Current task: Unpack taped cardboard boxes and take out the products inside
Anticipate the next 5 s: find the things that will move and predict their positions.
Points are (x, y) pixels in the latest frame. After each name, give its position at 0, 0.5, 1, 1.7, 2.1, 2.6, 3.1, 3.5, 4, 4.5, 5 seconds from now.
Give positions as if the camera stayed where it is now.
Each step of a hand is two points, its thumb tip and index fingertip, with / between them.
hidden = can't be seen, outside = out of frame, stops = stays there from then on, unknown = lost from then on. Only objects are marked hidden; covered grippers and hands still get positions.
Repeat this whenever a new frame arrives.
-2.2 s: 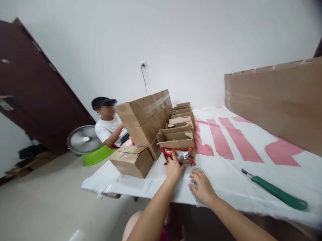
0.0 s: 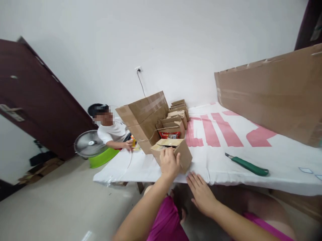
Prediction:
taped cardboard box with ragged flaps: (172, 155) (191, 158) (206, 158) (206, 157) (205, 158) (206, 157) (208, 158) (208, 158) (208, 158) (208, 157) (204, 156)
green utility knife: (248, 165) (248, 165) (245, 164) (227, 139) (196, 143) (209, 145) (223, 147) (241, 145) (258, 153) (259, 168) (259, 168)
left hand: (178, 154)/(175, 150) (180, 153)/(176, 147) (189, 164)/(185, 154) (182, 147)/(182, 147) (181, 150)/(185, 147) (183, 149)/(186, 146) stops
right hand: (192, 198)/(185, 180) (221, 208)/(216, 203) (245, 166)/(246, 159) (234, 144)/(228, 136) (201, 143)/(196, 141) unknown

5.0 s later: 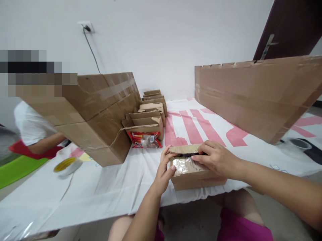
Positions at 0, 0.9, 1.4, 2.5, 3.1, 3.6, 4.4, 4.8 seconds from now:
left hand: (175, 165)/(178, 155) (183, 165)/(183, 157) (185, 156)/(186, 163) (192, 165)/(196, 168) (181, 148)/(183, 149) (188, 155)/(196, 158) (187, 156)/(190, 157) (183, 147)/(185, 148)
right hand: (198, 160)/(193, 159) (203, 174)/(199, 168) (204, 177)/(199, 170) (205, 178)/(199, 170) (205, 181)/(201, 175) (205, 180)/(200, 175) (205, 184)/(201, 175) (204, 187)/(197, 171)

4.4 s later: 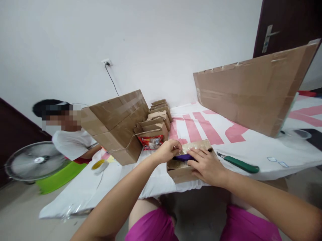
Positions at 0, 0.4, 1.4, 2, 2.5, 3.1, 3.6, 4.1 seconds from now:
green utility knife: (240, 163) (240, 163) (240, 163) (240, 163) (240, 163) (235, 162) (241, 149) (220, 147)
left hand: (178, 151)/(181, 152) (177, 145)/(179, 145) (187, 191)/(192, 192) (180, 157)/(183, 154) (186, 153)/(186, 146) (186, 152)/(194, 152) (184, 148)/(191, 148) (187, 148)/(192, 149)
right hand: (193, 172)/(189, 164) (193, 175)/(187, 162) (197, 206)/(195, 189) unknown

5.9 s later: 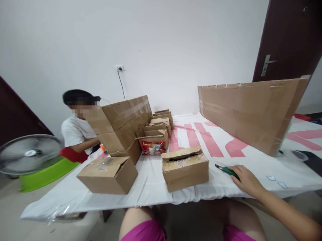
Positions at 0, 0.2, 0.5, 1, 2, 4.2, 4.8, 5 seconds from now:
taped cardboard box with ragged flaps: (185, 169) (185, 169) (185, 170) (186, 169) (188, 170) (184, 168) (158, 160) (158, 160)
green utility knife: (230, 172) (228, 172) hidden hidden hidden (238, 176) stops
purple tissue pack: hidden hidden hidden hidden (180, 166) hidden (185, 146) (193, 174)
right hand: (232, 175)/(228, 170) (228, 165)/(225, 163) (188, 163)/(186, 160) (192, 171)/(189, 167) (183, 168)/(184, 166) unknown

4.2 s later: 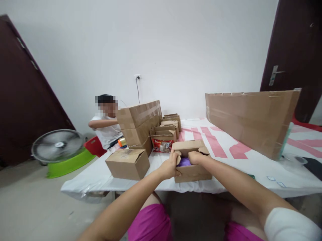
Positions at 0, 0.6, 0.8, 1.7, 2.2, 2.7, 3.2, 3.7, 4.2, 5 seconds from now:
open empty cardboard box: (164, 135) (164, 135) (164, 135) (164, 135) (164, 135) (166, 128) (168, 124) stops
taped cardboard box with ragged flaps: (192, 163) (169, 155) (170, 154) (170, 155) (165, 150) (166, 144) (167, 139) stops
purple tissue pack: hidden (194, 142) (199, 167) (208, 148) (194, 166) (194, 167) (195, 167) (198, 172) (193, 166) (165, 155)
left hand: (180, 179)/(180, 158) (158, 162)/(162, 147) (176, 171)/(184, 160) unknown

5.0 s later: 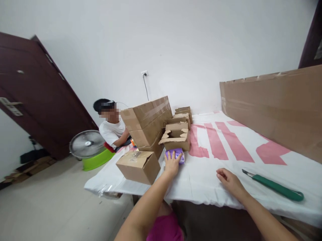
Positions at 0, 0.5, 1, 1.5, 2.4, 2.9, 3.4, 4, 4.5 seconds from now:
taped cardboard box with printed top: (138, 167) (138, 167) (138, 167) (140, 170) (208, 179) (210, 179) (212, 179) (190, 177) (189, 174)
left hand: (177, 162)/(182, 154) (172, 159)/(175, 150) (151, 162)/(149, 155) (124, 167)/(119, 163) (189, 173)/(187, 165) (167, 155)/(170, 156) (163, 160)/(165, 158) (145, 164)/(153, 166) (173, 194)/(187, 203)
right hand: (218, 174)/(217, 174) (218, 174)/(217, 175) (217, 175)/(216, 176) (217, 176)/(216, 176) (227, 166)/(223, 168) unknown

